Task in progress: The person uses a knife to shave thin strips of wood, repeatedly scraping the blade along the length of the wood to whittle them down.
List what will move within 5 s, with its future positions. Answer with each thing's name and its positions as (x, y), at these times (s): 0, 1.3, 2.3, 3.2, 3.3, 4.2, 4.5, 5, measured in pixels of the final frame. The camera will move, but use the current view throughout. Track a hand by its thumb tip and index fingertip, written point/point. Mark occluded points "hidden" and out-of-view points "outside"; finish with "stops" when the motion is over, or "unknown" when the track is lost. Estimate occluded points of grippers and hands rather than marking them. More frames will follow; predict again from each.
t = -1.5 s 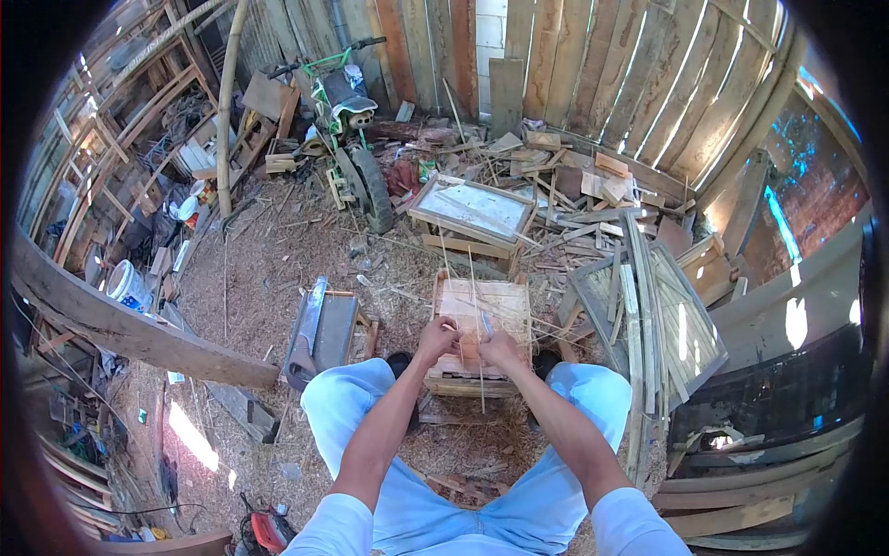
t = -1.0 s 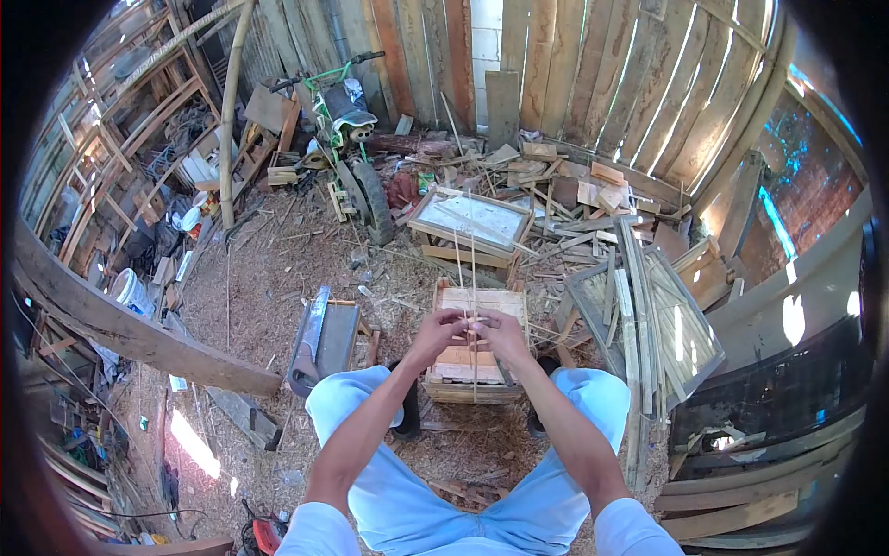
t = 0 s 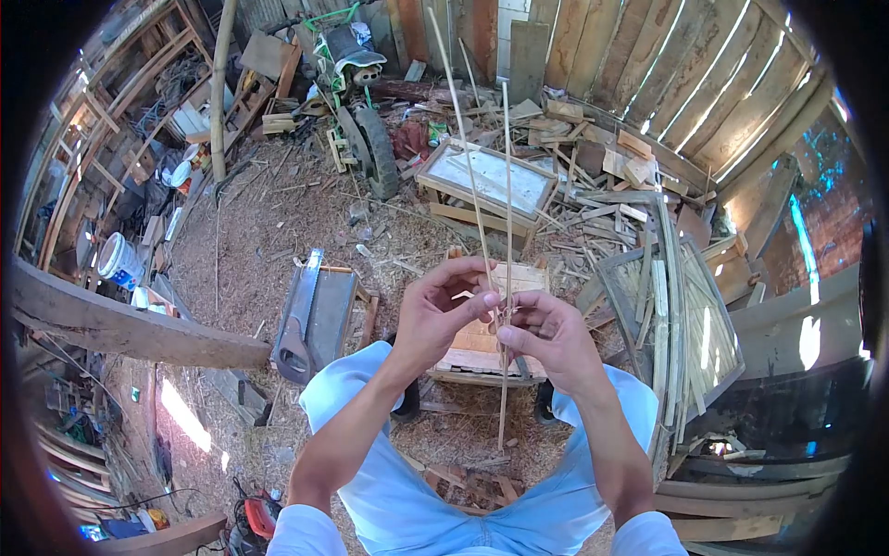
thin wooden strip: (476, 208) (436, 200) (426, 230) (461, 281) (465, 265) (469, 231) (527, 203) (573, 241)
thin wooden strip: (508, 271) (500, 262) (484, 285) (487, 314) stops
knife with dark handle: (520, 359) (520, 359) (520, 359) (520, 359) (520, 359) (513, 334) (537, 284) (592, 249)
left hand: (494, 302)/(490, 256) (466, 256)/(462, 223) (422, 222)/(430, 212) (469, 312)/(468, 303) (472, 307)/(470, 299) (461, 253)/(472, 245) (483, 276)/(494, 262) (512, 316)/(526, 297)
right hand: (504, 328)/(502, 301) (504, 336)/(512, 317) (494, 350)/(505, 331) (484, 337)/(490, 325) (481, 339)/(487, 331) (528, 319)/(533, 311) (585, 262)/(569, 258) (566, 294)/(549, 270)

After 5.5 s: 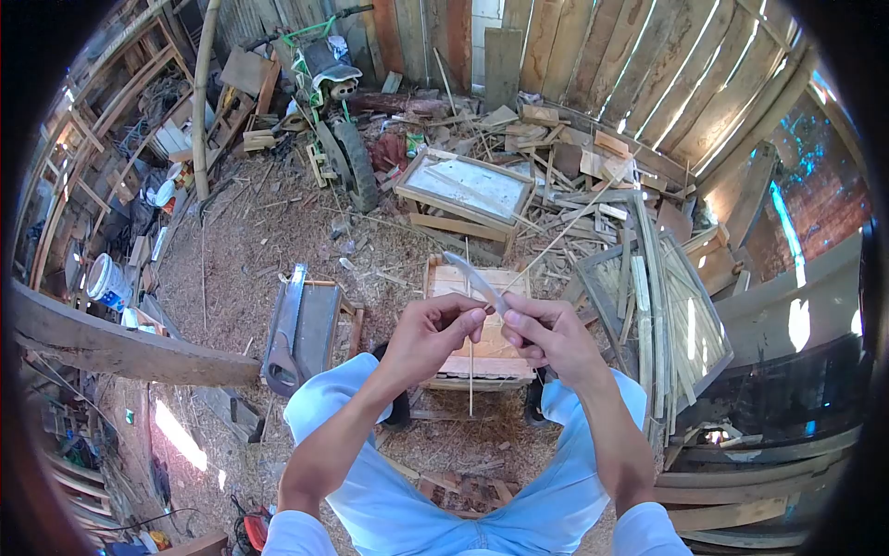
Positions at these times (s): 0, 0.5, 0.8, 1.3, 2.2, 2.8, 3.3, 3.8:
thin wooden strip: (550, 245) (548, 256) (549, 260) (553, 262) (607, 283) (607, 282) (561, 268) (531, 286)
knife with dark handle: (500, 304) (525, 301) (531, 301) (589, 271) (662, 279) (664, 279) (522, 327) (524, 321)
left hand: (482, 310)/(487, 309) (481, 314)/(489, 314) (484, 318)/(491, 318) (469, 326)/(476, 322) (472, 359)/(496, 342) (477, 357)/(498, 353) (474, 337)/(484, 319) (472, 333)/(479, 324)
right hand: (510, 314)/(493, 297) (526, 302)/(509, 285) (530, 302)/(513, 287) (580, 271)/(565, 246) (633, 308)/(602, 270) (633, 304)/(604, 270) (512, 345)/(490, 314) (524, 319)/(501, 307)

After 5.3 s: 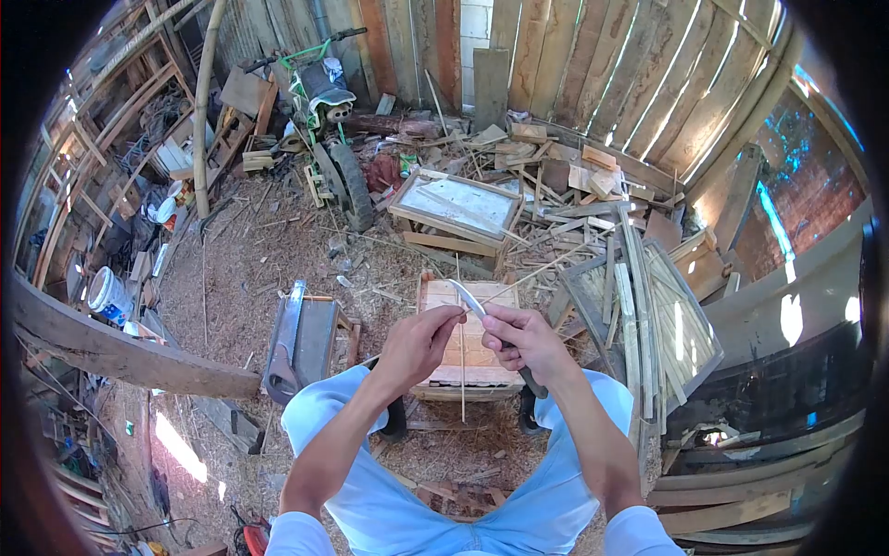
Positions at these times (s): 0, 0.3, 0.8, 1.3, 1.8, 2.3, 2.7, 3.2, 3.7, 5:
thin wooden strip: (493, 296) (484, 301) (477, 304) (479, 303) (477, 307) (473, 312) (462, 316) (466, 312) (438, 303) (485, 312)
knife with dark handle: (493, 329) (523, 303) (539, 305) (536, 299) (502, 321) (509, 319) (559, 298) (547, 304) (606, 287) (493, 333)
left hand: (456, 319)/(460, 310) (448, 322)/(451, 315) (437, 321)/(444, 314) (437, 322)/(440, 317) (463, 318)/(469, 310) (457, 323)/(459, 321) (440, 328)/(443, 326) (444, 324)/(448, 320) (419, 315)/(422, 312) (459, 326)/(460, 327)
right hand: (489, 315)/(471, 311) (520, 294)/(508, 282) (538, 288)/(521, 274) (534, 288)/(520, 275) (501, 307)/(486, 306) (507, 306)/(489, 300) (554, 286)/(539, 275) (547, 287)/(532, 278) (607, 267)/(598, 251) (488, 321)/(472, 320)

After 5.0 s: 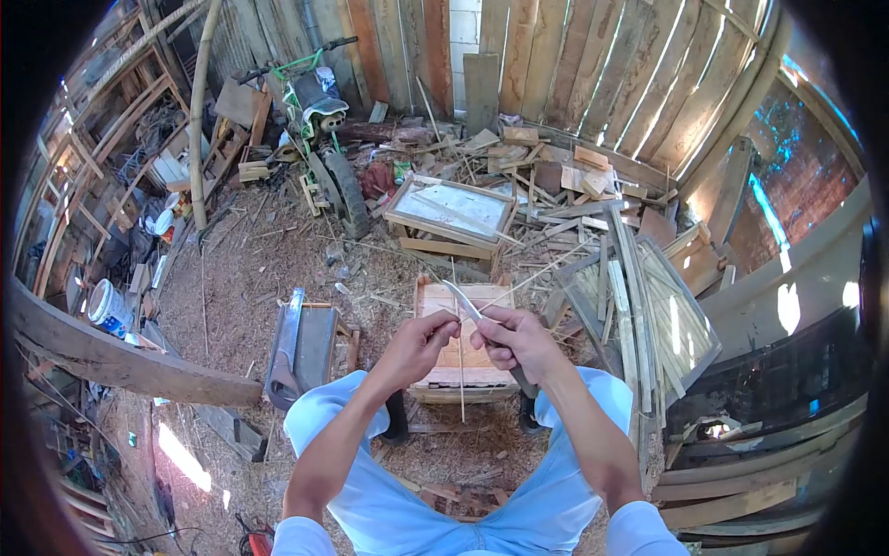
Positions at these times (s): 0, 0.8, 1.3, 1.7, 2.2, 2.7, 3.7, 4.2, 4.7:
thin wooden strip: (479, 311) (456, 318) (461, 292) (477, 304) (461, 312) (477, 308) (434, 296) (461, 302) (453, 310)
knife with dark handle: (488, 331) (551, 297) (542, 290) (497, 317) (551, 289) (501, 316) (595, 280) (485, 316) (508, 304)
left hand: (454, 326)/(456, 327) (430, 327)/(431, 327) (442, 311)/(443, 315) (463, 313)/(463, 316) (443, 322)/(442, 327) (458, 317)/(458, 320) (402, 316)/(405, 319) (451, 309)/(453, 306) (444, 317)/(446, 314)
right hand: (482, 320)/(466, 319) (547, 281)/(533, 272) (545, 276)/(534, 257) (494, 301)/(481, 310) (544, 274)/(531, 269) (499, 298)/(492, 310) (598, 260)/(587, 249) (476, 304)/(464, 289) (505, 287)/(489, 283)

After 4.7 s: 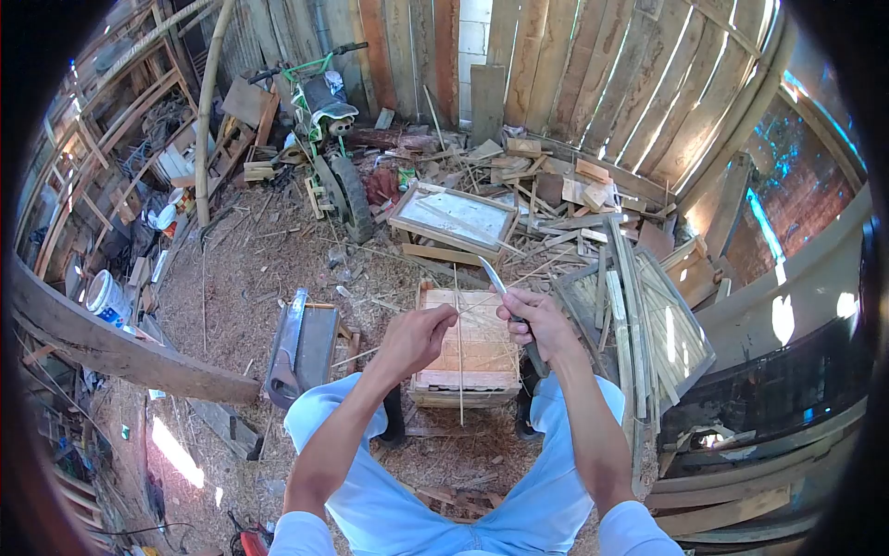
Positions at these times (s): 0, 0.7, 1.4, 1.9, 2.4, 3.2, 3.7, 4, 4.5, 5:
thin wooden strip: (458, 313) (460, 308) (422, 312) (459, 294) (457, 309) (486, 283) (508, 294) (529, 330) (540, 429) (558, 432)
knife with dark handle: (511, 309) (501, 315) (561, 290) (492, 320) (534, 292) (513, 295) (492, 362) (501, 426) (499, 518) (545, 478)
left hand: (450, 319)/(452, 317) (450, 315)/(457, 308) (413, 317)/(415, 313) (445, 301)/(447, 299) (439, 316)/(438, 320) (451, 304)/(451, 309) (459, 338)/(469, 348) (467, 407)/(477, 395) (461, 496)/(472, 479) (482, 497)/(491, 501)
right hand: (509, 292)/(493, 288) (498, 301)/(481, 294) (561, 272)/(549, 265) (488, 301)/(482, 283) (533, 275)/(519, 269) (509, 283)/(496, 271) (487, 344)/(468, 342) (495, 412)/(473, 407) (501, 524)/(465, 484) (547, 475)/(519, 455)

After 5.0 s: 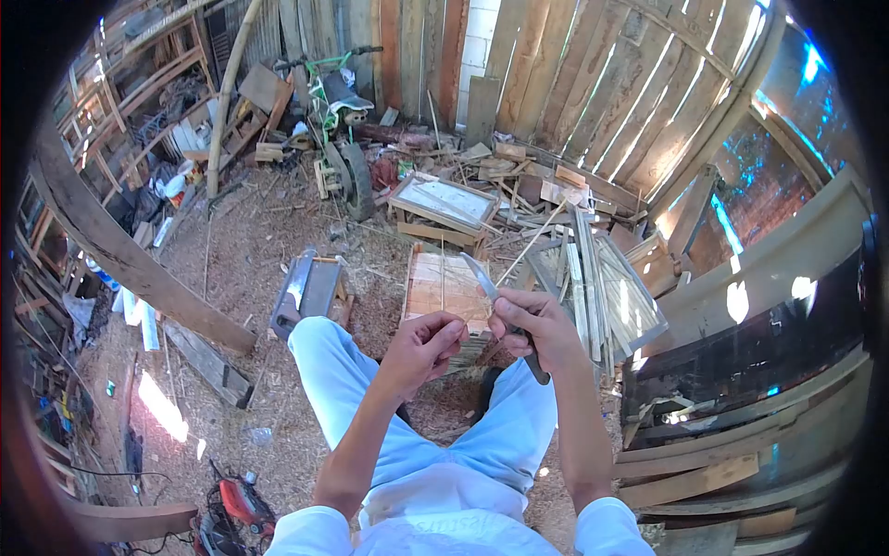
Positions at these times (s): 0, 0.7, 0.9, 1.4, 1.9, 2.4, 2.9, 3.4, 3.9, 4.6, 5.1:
thin wooden strip: (508, 271) (480, 298) (476, 312) (440, 337) (437, 328) (444, 332) (432, 337) (443, 333) (440, 335) (431, 326) (431, 326)
knife with dark handle: (503, 309) (486, 313) (483, 330) (457, 344) (509, 306) (483, 325) (521, 305) (499, 316) (495, 321) (511, 306) (519, 298)
left hand: (460, 321)/(466, 333) (442, 323)/(444, 330) (445, 337)/(444, 337) (433, 340)/(434, 332) (430, 337)/(429, 330) (437, 341)/(436, 332) (420, 344)/(421, 339) (433, 343)/(432, 338) (431, 343)/(430, 338) (419, 336)/(418, 330) (418, 337)/(417, 332)
right hand: (503, 299)/(485, 293) (482, 309)/(468, 313) (477, 323)/(463, 319) (452, 336)/(440, 328) (507, 294)/(495, 296) (485, 313)/(470, 315) (519, 291)/(507, 287) (497, 309)/(483, 305) (495, 307)/(480, 299) (510, 293)/(498, 286) (523, 282)/(514, 272)

